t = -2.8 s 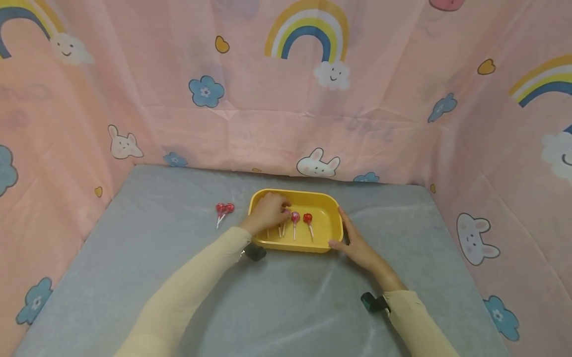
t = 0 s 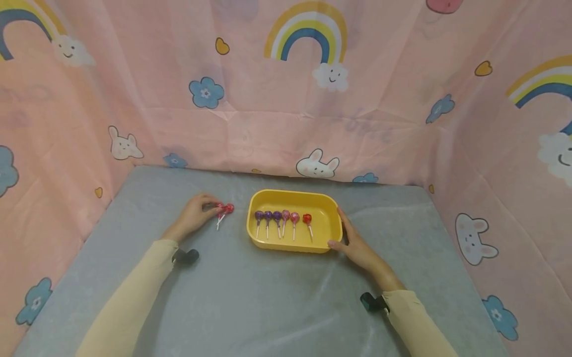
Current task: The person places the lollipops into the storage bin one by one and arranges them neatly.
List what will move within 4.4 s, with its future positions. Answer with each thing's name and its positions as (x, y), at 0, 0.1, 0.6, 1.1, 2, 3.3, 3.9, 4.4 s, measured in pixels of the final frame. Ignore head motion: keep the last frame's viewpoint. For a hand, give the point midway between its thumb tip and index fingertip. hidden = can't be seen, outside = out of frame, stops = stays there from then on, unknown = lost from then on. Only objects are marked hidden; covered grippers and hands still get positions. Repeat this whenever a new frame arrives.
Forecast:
red lollipop: (220, 211) (220, 211) (220, 205) (232, 202) (263, 198) (295, 197) (307, 201) (315, 205)
left hand: (231, 206) (230, 206) (231, 199) (244, 195) (274, 191) (306, 191) (318, 194) (325, 198)

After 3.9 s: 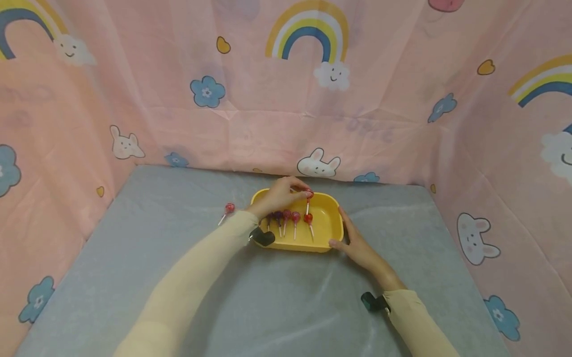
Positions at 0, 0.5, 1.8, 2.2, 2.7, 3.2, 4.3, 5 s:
red lollipop: (308, 200) (316, 204) (319, 218) (318, 220) (319, 223) (316, 225) stops
left hand: (319, 193) (326, 197) (328, 211) (328, 214) (328, 216) (326, 217) (322, 218) (318, 220)

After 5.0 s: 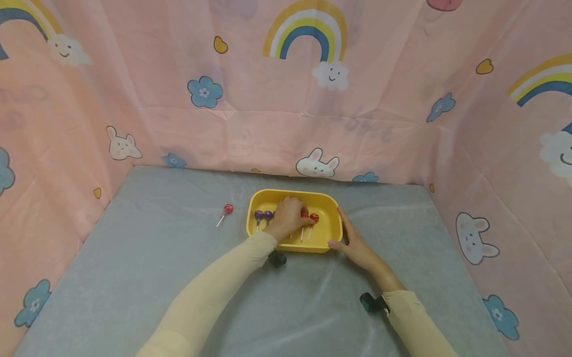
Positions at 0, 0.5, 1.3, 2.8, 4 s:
left hand: (317, 220) (323, 216) (324, 216) (324, 210) (242, 193)

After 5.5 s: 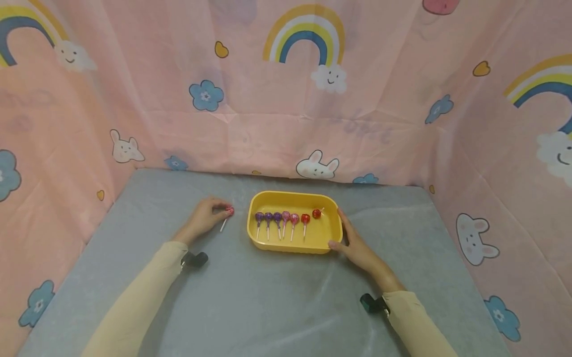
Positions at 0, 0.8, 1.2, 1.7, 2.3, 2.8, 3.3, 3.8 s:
red lollipop: (228, 215) (231, 208) (244, 201) (273, 198) (306, 199) (323, 200) (330, 209) (329, 214)
left hand: (240, 209) (243, 202) (254, 194) (283, 191) (316, 192) (332, 194) (338, 201) (338, 205)

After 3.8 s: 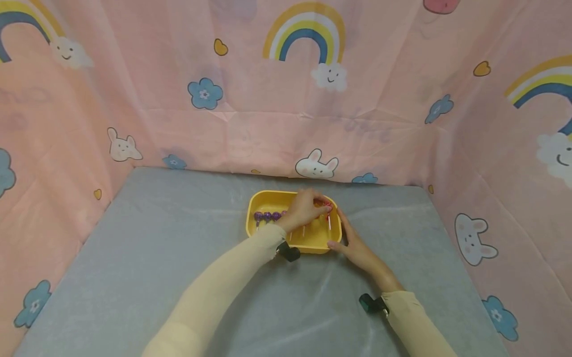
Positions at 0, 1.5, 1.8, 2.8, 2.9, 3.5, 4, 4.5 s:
red lollipop: (329, 213) (324, 225) stops
left hand: (337, 205) (334, 218) (333, 220) (329, 215) (329, 215) stops

